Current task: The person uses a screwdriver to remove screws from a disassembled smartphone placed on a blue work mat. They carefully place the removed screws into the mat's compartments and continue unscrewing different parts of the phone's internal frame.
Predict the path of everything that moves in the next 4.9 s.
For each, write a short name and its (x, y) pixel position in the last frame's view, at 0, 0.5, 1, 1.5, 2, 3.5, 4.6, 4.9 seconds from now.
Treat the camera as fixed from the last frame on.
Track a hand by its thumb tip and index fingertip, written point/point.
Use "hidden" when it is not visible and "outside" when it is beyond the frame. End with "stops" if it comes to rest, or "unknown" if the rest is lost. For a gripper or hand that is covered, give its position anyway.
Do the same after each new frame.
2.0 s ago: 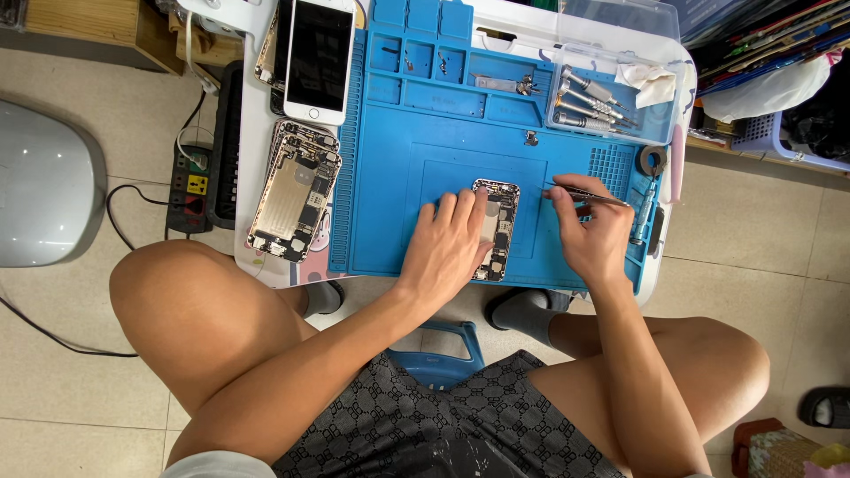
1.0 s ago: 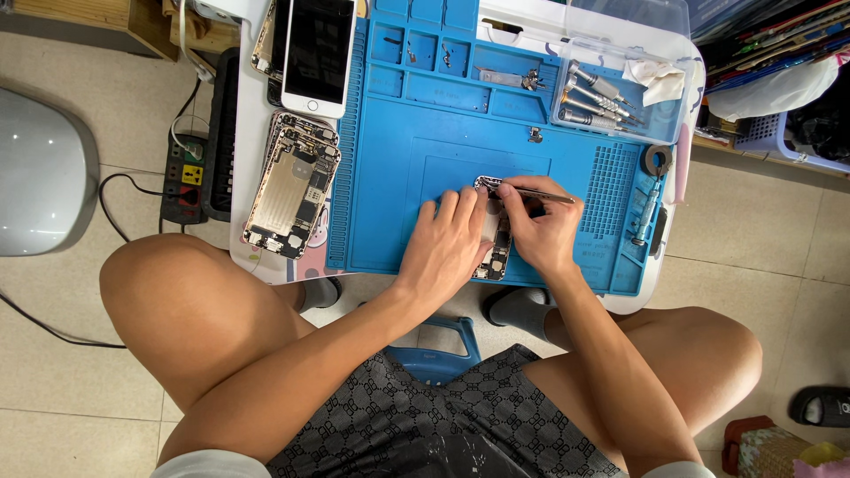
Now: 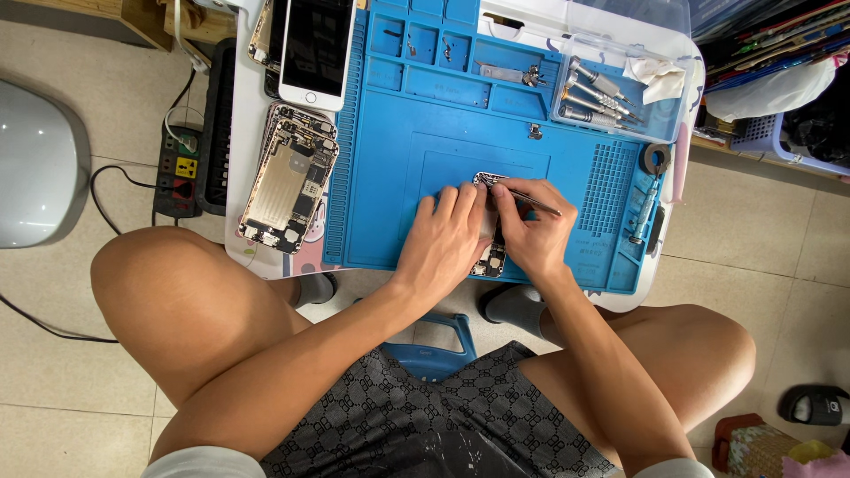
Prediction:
curved metal tweezers: (525, 199) (516, 206) (525, 199) (537, 192) (548, 172) (553, 187) (576, 181) (583, 180)
left hand: (486, 242)/(479, 187) (484, 244)/(479, 191) (478, 213)/(471, 176) (475, 215)/(472, 178) (471, 220)/(471, 177) (494, 190)/(507, 195) (425, 152)/(429, 154) (427, 150)/(428, 150)
right hand: (497, 181)/(497, 185) (491, 185)/(489, 190) (502, 184)/(498, 185) (513, 179)/(509, 181) (525, 156)/(520, 160) (541, 185)/(527, 190) (566, 179)/(577, 160) (574, 169)/(573, 160)

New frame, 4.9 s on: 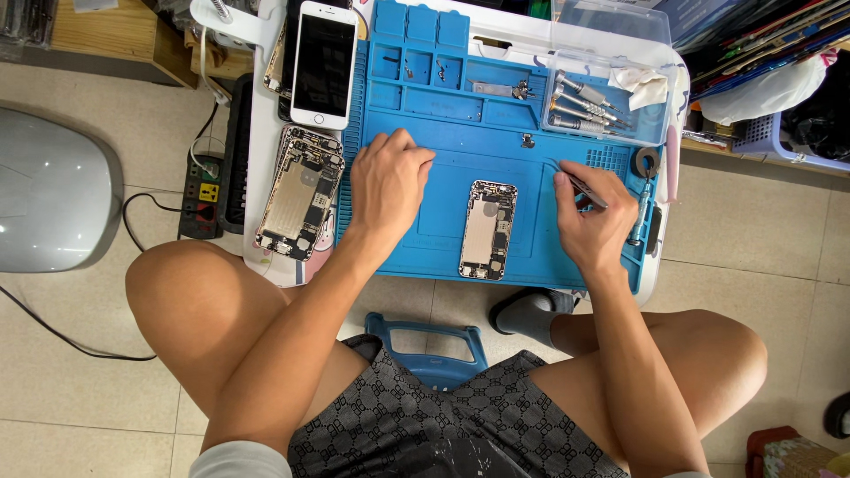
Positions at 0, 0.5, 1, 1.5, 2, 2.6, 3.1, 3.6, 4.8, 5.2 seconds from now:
curved metal tweezers: (576, 183) (528, 172) (498, 167) (498, 168) (515, 166) (583, 165) (576, 176) (570, 163) stops
blue precision screwdriver: (641, 214) (641, 214) (641, 214) (641, 214) (641, 214) (641, 214) (641, 214) (640, 217) (586, 194) (563, 202)
left hand: (427, 161)/(428, 161) (420, 168)/(429, 167) (418, 167)/(428, 168) (421, 173)/(424, 160) (451, 172)/(458, 164) (460, 175)/(467, 176) (466, 176)/(468, 175) (467, 162)/(468, 161) (491, 203)/(493, 205) (490, 204)/(491, 206)
right hand: (563, 171)/(562, 163) (512, 161)/(504, 161) (480, 162)/(478, 162) (481, 161)/(479, 162) (496, 164)/(491, 168) (565, 155)/(563, 150) (564, 192)/(571, 167) (642, 192)/(659, 196) (598, 183)/(578, 189) (535, 194)/(533, 201)

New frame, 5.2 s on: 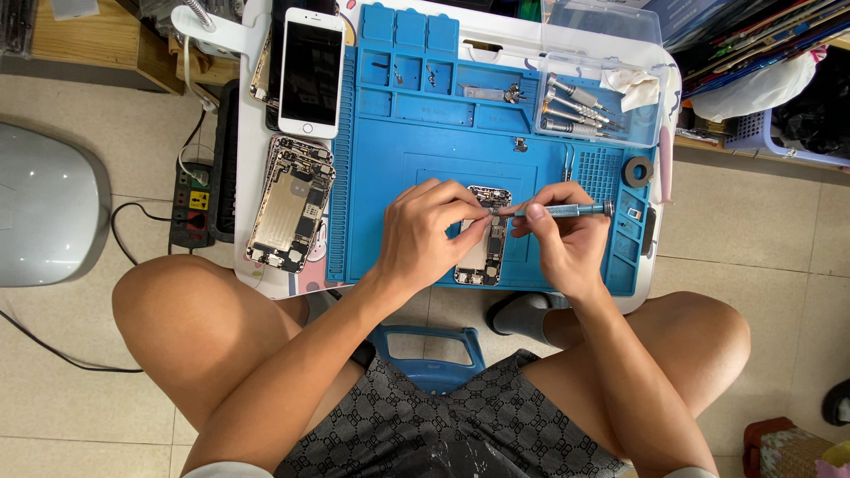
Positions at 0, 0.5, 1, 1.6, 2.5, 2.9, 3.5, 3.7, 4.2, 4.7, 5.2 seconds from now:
blue precision screwdriver: (558, 211) (544, 217) (545, 214) (514, 179) (500, 180) (499, 181) (500, 180) (499, 181) (496, 176) (491, 180) (485, 178)
left hand: (483, 214)/(484, 216) (484, 217)/(483, 220) (482, 217)/(484, 219) (477, 241)/(465, 202) stops
right hand: (529, 203)/(527, 210) (521, 209)/(522, 215) (524, 208)/(524, 215) (492, 171)/(498, 179) (483, 176)/(491, 182) (483, 177)/(490, 183) (484, 178)/(491, 183) (482, 177)/(490, 183) (468, 167)/(482, 174) (470, 176)/(487, 155) (484, 163)/(481, 161)

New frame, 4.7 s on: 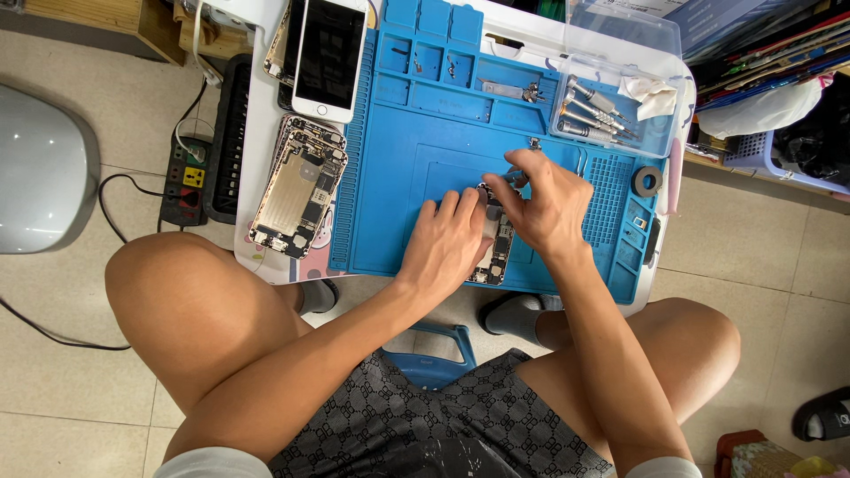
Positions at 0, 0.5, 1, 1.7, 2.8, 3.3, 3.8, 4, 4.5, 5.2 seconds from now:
left hand: (485, 241)/(476, 199) (487, 241)/(479, 194) (490, 240)/(479, 192) (491, 241)/(481, 194) (491, 244)/(482, 195) (492, 244)/(483, 196) (491, 245)/(484, 193) (492, 243)/(484, 193) (491, 243)/(483, 193) (469, 286)/(477, 242)
right hand: (488, 172)/(509, 152) (506, 160)/(503, 157) (517, 160)/(506, 154) (515, 161)/(506, 156) (513, 166)/(506, 164) (506, 170)/(515, 175) (510, 159)/(510, 155) stops

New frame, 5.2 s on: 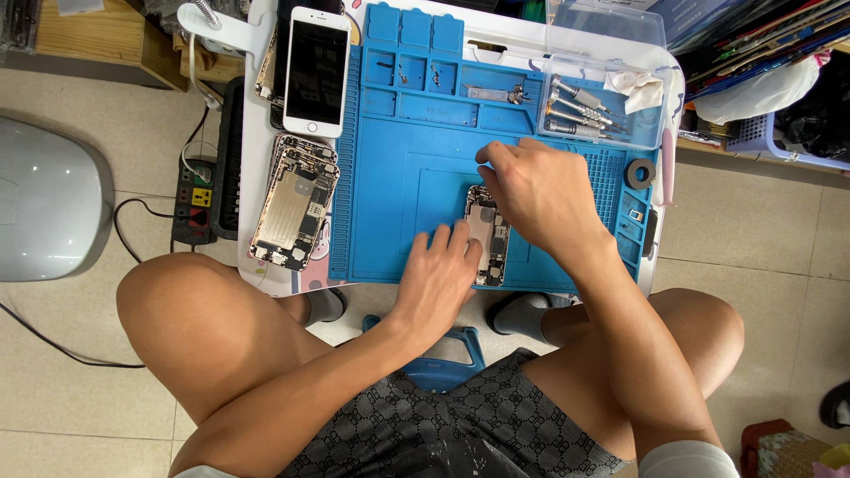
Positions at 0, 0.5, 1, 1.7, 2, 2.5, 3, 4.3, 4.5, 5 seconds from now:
left hand: (465, 290)/(470, 247) (460, 288)/(469, 255) (479, 285)/(478, 268) (494, 279)/(495, 277) (504, 271)/(523, 262) (505, 270)/(520, 256) (502, 271)/(516, 257) (501, 279)/(513, 265) stops
right hand: (489, 169)/(493, 165) (492, 166)/(500, 170) (487, 168)/(498, 169) (505, 149)/(505, 147) (497, 151)/(496, 144) (487, 141)/(485, 141) (488, 141)/(488, 140) (489, 150)/(486, 142) (491, 145)/(494, 144) (492, 146)/(494, 146)

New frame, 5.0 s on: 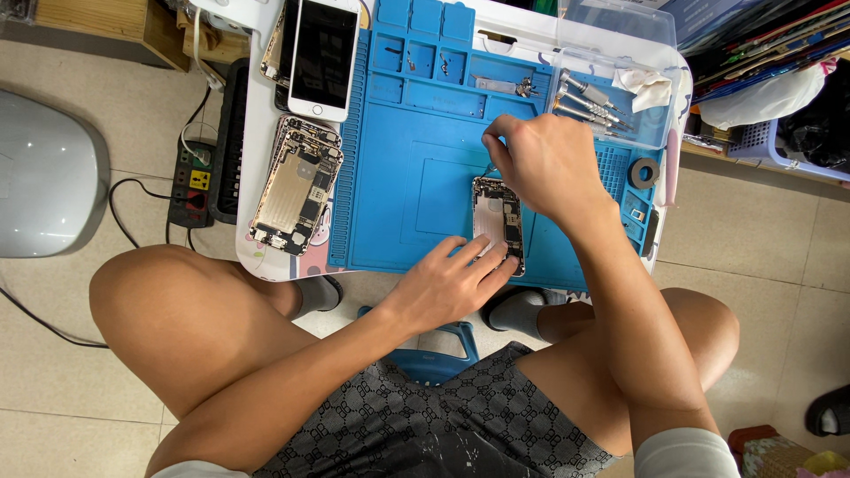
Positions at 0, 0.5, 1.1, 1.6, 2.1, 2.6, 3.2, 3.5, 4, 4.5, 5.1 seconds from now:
blue precision screwdriver: (493, 163) (493, 168) (560, 163) (627, 210) (641, 199) (634, 205) (623, 196) (627, 196) (625, 193) (621, 193) (618, 205)
left hand: (499, 274)/(510, 262) (499, 277)/(511, 264) (486, 267)/(496, 261) (505, 224)/(503, 188) (505, 221)/(495, 187) (498, 219)/(493, 186) (502, 197)/(497, 174) (460, 134)/(458, 135) (470, 135)/(461, 140) (480, 142)/(471, 148) (473, 186)/(483, 194)
right hand: (499, 138)/(501, 138) (496, 147)/(500, 142) (568, 151)/(566, 141) (638, 197)/(630, 208) (680, 193)/(632, 181) (653, 193)/(624, 194) (645, 186)/(610, 183) (647, 187)/(614, 184) (644, 185)/(611, 182) (644, 186)/(604, 177) (604, 191)/(599, 194)

